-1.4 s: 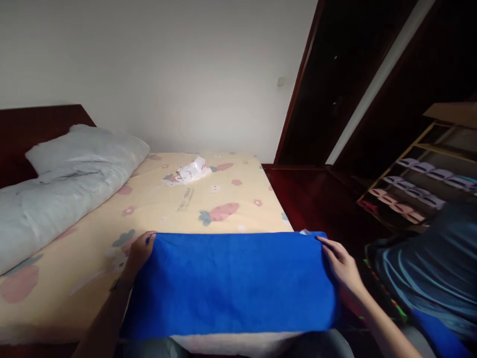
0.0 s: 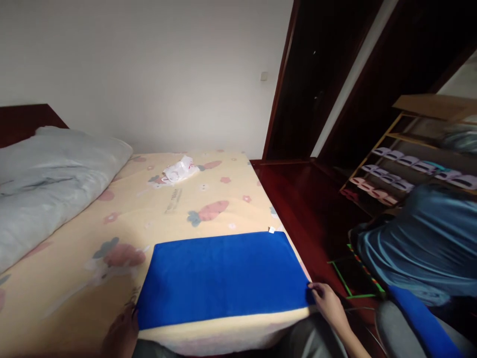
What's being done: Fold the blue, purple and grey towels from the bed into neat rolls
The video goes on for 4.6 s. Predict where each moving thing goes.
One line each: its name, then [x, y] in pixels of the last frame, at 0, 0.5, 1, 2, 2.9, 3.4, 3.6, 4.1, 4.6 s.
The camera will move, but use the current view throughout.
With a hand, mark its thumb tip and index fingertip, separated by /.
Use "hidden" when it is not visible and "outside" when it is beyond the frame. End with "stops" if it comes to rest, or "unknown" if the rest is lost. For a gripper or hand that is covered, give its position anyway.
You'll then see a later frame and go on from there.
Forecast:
blue towel: [222, 277] [219, 283] [210, 279] [183, 291] [233, 298] [236, 286] [231, 254] [229, 259] [233, 276]
left hand: [138, 313]/[140, 306] [320, 309]/[315, 298] [253, 294]/[254, 284] unknown
right hand: [311, 286]/[308, 284] [282, 233]/[282, 232] [253, 222]/[249, 224] [159, 240]/[159, 241] [307, 258]/[302, 253] [287, 237]/[284, 233] [260, 212]/[259, 209] [264, 290]/[267, 300] [278, 310]/[277, 310]

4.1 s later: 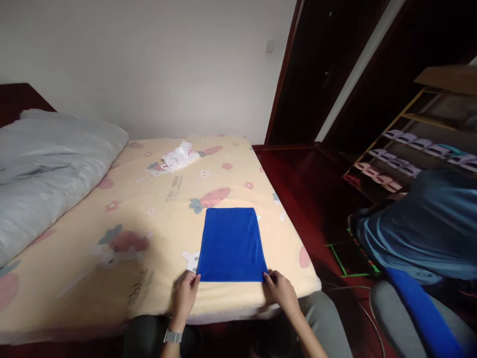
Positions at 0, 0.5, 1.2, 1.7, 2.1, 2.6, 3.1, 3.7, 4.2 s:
blue towel: [232, 245] [236, 261] [236, 257] [236, 257] [237, 261] [236, 255] [236, 258] [236, 253] [235, 251]
left hand: [199, 276]/[196, 284] [204, 301]/[203, 302] [225, 306]/[224, 280] [233, 311]/[241, 292] [202, 306]/[213, 295] [202, 289]/[203, 286] [208, 294]/[204, 295] [201, 286]/[199, 290] [202, 280]/[204, 282]
right hand: [266, 273]/[269, 282] [279, 291]/[279, 291] [256, 295]/[255, 273] [242, 311]/[236, 286] [282, 300]/[269, 286] [278, 281]/[273, 276] [276, 285]/[278, 281] [278, 276]/[281, 278] [275, 268]/[274, 266]

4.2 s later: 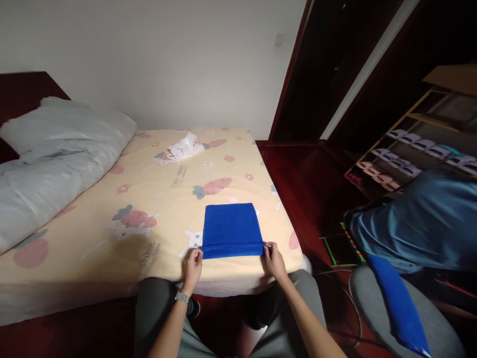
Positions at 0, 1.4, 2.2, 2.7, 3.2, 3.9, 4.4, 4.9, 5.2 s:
left hand: [202, 253]/[203, 256] [226, 263]/[231, 248] [202, 262]/[209, 251] [200, 262]/[208, 255] [201, 260]/[204, 257] [202, 255]/[205, 244] [222, 263]/[223, 246] [202, 259]/[209, 247] [203, 253]/[206, 246]
right hand: [266, 247]/[265, 246] [241, 259]/[240, 246] [263, 260]/[257, 248] [269, 259]/[258, 250] [267, 254]/[262, 250] [264, 248]/[263, 240] [246, 258]/[244, 242] [262, 255]/[254, 241] [264, 246]/[259, 240]

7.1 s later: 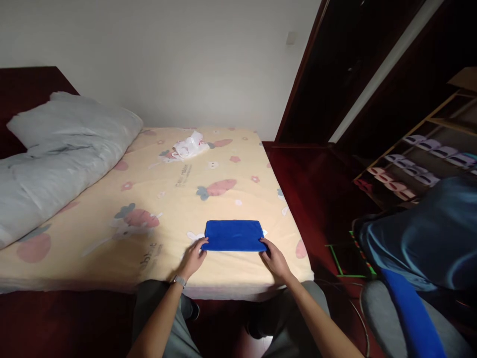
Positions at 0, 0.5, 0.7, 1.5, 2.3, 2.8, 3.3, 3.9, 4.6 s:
blue towel: [234, 236] [233, 230] [233, 231] [233, 229] [234, 221] [234, 220] [233, 220] [243, 225] [403, 285]
left hand: [204, 250]/[210, 241] [207, 229]/[208, 227] [207, 231]/[209, 225] [214, 239]/[220, 227] [209, 218]/[209, 212] [217, 223]/[222, 212] [216, 227]/[220, 215] [198, 247]/[198, 234] [195, 254]/[195, 240]
right hand: [264, 250]/[260, 239] [262, 230]/[261, 232] [263, 230]/[262, 227] [256, 240]/[251, 226] [261, 220]/[260, 216] [252, 221]/[250, 210] [248, 225]/[246, 214] [266, 236]/[260, 223] [408, 292]/[418, 284]

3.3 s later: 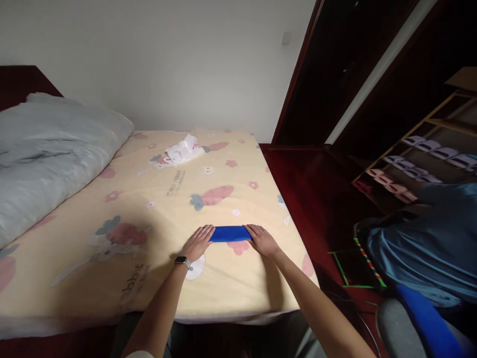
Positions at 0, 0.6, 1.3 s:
blue towel: [230, 234] [243, 240] [429, 311]
left hand: [212, 241]/[216, 228] [192, 266]/[191, 250] [188, 275]/[188, 259]
right hand: [248, 239]/[245, 225] [269, 252]/[262, 237] [438, 321]/[446, 309]

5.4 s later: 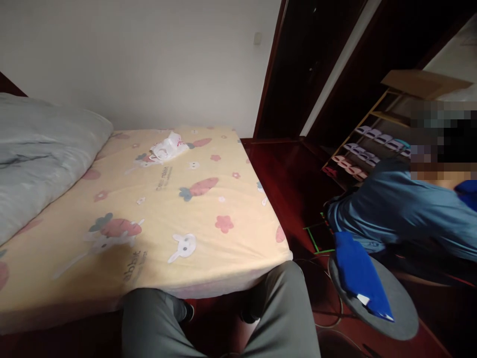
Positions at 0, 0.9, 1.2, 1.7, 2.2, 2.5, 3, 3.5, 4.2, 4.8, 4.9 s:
blue towel: hidden [122, 218] [130, 223] [148, 176] [231, 208] stops
blue towel with green trim: hidden [152, 223] [154, 226] [154, 226] [142, 223] [145, 222] [155, 219] [218, 267] [252, 239] [222, 248] [215, 246]
blue towel with teal edging: hidden hidden hidden hidden hidden hidden hidden [163, 224] [117, 215] [116, 224] [116, 224]
blue cloth with grey patch: hidden [79, 232] [97, 235] stops

